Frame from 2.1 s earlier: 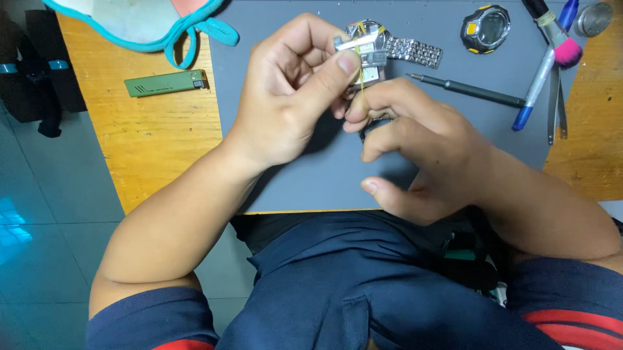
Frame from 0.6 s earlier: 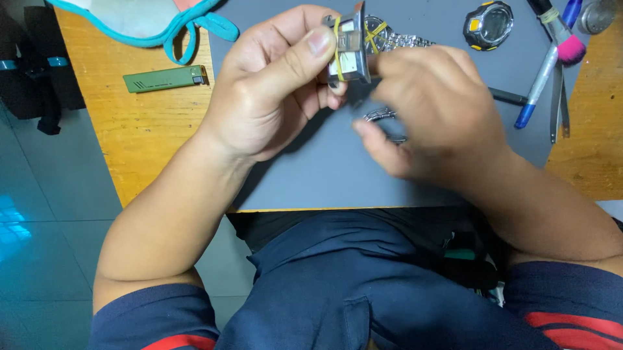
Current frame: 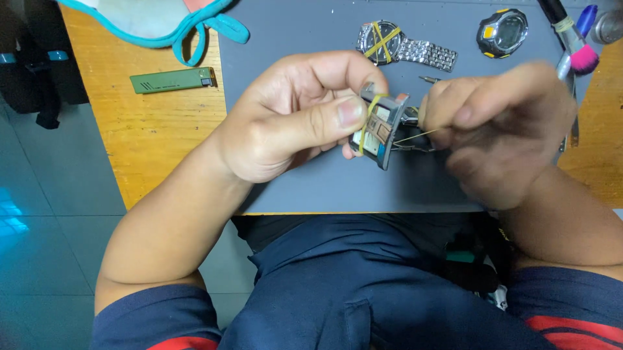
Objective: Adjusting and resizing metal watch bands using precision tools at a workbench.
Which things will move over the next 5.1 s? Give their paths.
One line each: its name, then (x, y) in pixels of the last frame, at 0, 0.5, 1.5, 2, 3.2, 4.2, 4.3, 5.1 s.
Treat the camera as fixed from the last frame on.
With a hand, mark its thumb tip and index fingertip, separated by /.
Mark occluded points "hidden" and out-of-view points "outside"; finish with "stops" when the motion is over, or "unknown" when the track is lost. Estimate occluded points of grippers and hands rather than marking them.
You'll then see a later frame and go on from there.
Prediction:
small metal block assembly with yellow rubber band: (379, 126) (379, 66) (399, 84) (413, 163) (395, 102) (391, 69) (384, 66) (369, 31)
left hand: (354, 110)/(381, 102) (363, 66)/(376, 51) (392, 94)/(388, 85) (394, 159)/(398, 150) (387, 92)/(396, 91) (370, 64)/(388, 58) (365, 60)/(383, 55) (343, 40)/(351, 25)
right hand: (438, 152)/(466, 117) (570, 136)/outside (421, 179)/(422, 113) (432, 184)/(427, 137) (397, 133)/(483, 30) (366, 141)/(359, 161) (368, 125)/(351, 149) (363, 116)/(374, 95)

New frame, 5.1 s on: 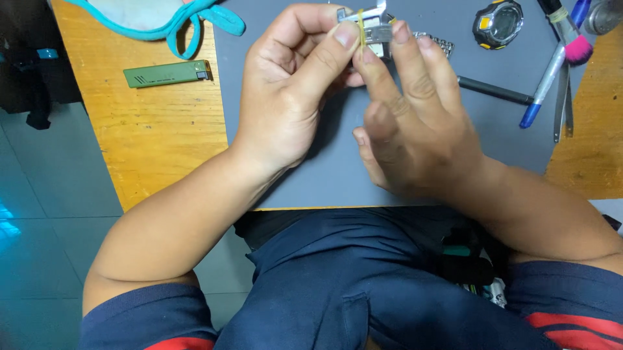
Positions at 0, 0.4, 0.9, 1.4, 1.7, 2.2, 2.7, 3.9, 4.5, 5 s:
small metal block assembly with yellow rubber band: (368, 31) (391, 58) (400, 56) (401, 54) (402, 67) hidden hidden hidden hidden hidden
left hand: (341, 40)/(349, 24) (382, 71)/(381, 43) (388, 77)/(389, 38) (383, 74)/(387, 35) (381, 77)/(389, 48) (359, 68)/(358, 37) (379, 89)/(395, 57) (387, 78)/(396, 63) (383, 79)/(395, 58) (373, 97)/(406, 16)
right hand: (361, 118)/(374, 98) (390, 80)/(423, 19) (406, 67)/(425, 17) (396, 82)/(424, 12) (384, 88)/(406, 34) (465, 60)/(488, 18) (515, 152)/(511, 133) (336, 212)/(336, 203) (339, 219)/(337, 207) (439, 325)/(405, 292)

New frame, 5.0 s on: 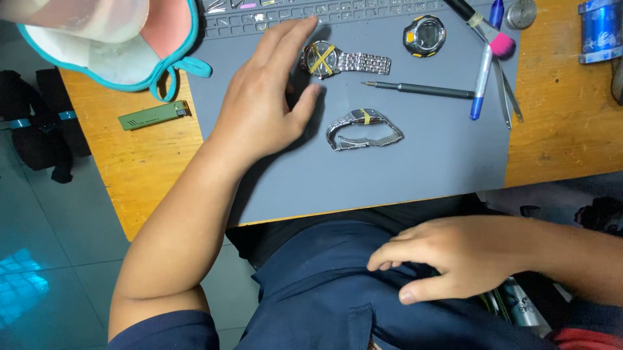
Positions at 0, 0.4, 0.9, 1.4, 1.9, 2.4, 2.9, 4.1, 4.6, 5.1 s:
round silver watch with crossed yellow bands: (331, 60) (336, 62) (340, 70) (342, 84) (328, 73) (318, 67) (328, 99) (310, 101) stops
dark precision screwdriver: (424, 89) (424, 89) (424, 89) (424, 89) (424, 89) (424, 89) hidden (411, 60) (402, 39) hidden
small screwdriver bit: (368, 84) (368, 84) (368, 84) (368, 84) (368, 84) hidden hidden (391, 29) hidden hidden
left hand: (312, 90)/(311, 19) (323, 79)/(327, 40) (328, 74)/(337, 41) (328, 63)/(344, 73) (316, 63)/(331, 37) (314, 61)/(309, 23) (329, 89)/(337, 67) (327, 83)/(333, 70) (325, 91)/(332, 78) (324, 90)/(331, 78)
right hand: (407, 286)/(376, 263) (358, 72)/(349, 28) (365, 66)/(361, 32) (370, 57)/(362, 52) (380, 50)/(372, 38) (367, 87)/(354, 67) (363, 91)/(373, 81) (393, 46)/(387, 45) (413, 30)/(387, 33) (426, 6)/(429, 41)

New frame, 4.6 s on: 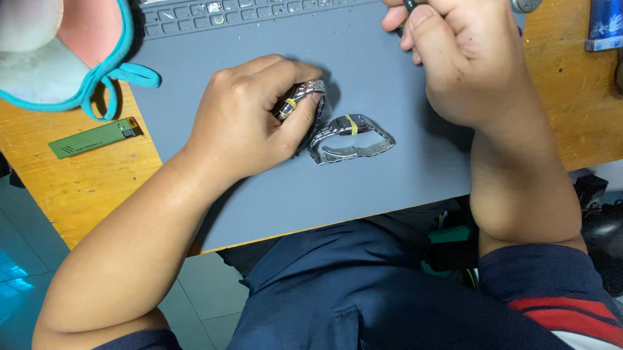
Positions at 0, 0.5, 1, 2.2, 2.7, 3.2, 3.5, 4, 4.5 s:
dark precision screwdriver: (407, 14) hidden hidden hidden hidden hidden outside outside outside
left hand: (308, 94)/(315, 79) (307, 93)/(315, 77) (310, 101)/(316, 82) (303, 105)/(321, 73) (306, 105)/(324, 76) (312, 96)/(333, 69) stops
right hand: (422, 9)/(386, 12) outside/(442, 15) outside outside outside outside outside outside outside

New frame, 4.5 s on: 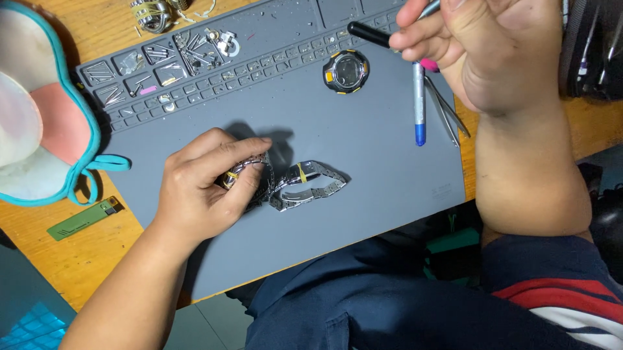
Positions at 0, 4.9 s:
round silver watch with crossed yellow bands: (246, 172) (230, 169)
left hand: (255, 166)/(264, 144) (234, 159)/(253, 144)

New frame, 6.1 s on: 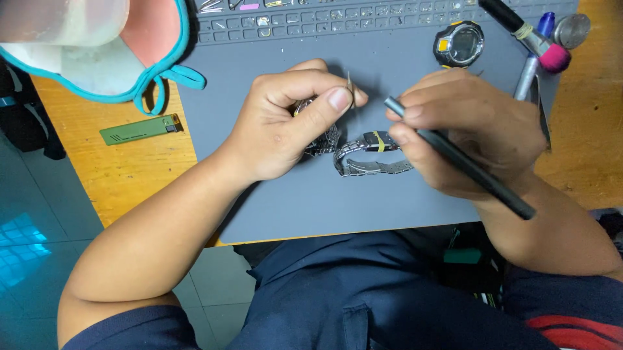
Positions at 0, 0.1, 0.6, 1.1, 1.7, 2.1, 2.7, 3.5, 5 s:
round silver watch with crossed yellow bands: (317, 124) (317, 123) (320, 121) (317, 119) (320, 122) (320, 121) (320, 125) (319, 118) (356, 104)
dark precision screwdriver: (460, 158) (436, 165) (412, 159) (411, 163) (415, 161) (422, 162) (447, 154) (483, 122) (514, 113)
small pointed screwdriver bit: (350, 87) (349, 83) (353, 79) (348, 80) (352, 80) (356, 83) (358, 97) (386, 74) (426, 57)
left hand: (347, 99)/(362, 101) (345, 92)/(363, 93) (346, 90)/(366, 87) (350, 96)/(365, 91) (350, 98)/(367, 90) (352, 104)/(366, 100) (345, 98)/(359, 109) (341, 90)/(351, 67) (348, 90)/(347, 72)
right hand: (395, 128)/(414, 115) (378, 131)/(397, 128) (361, 114)/(379, 122) (360, 114)/(381, 124) (360, 107)/(375, 125) (357, 116)/(384, 124) (374, 124)/(408, 112) (396, 96)/(401, 73) (457, 99)/(442, 70)

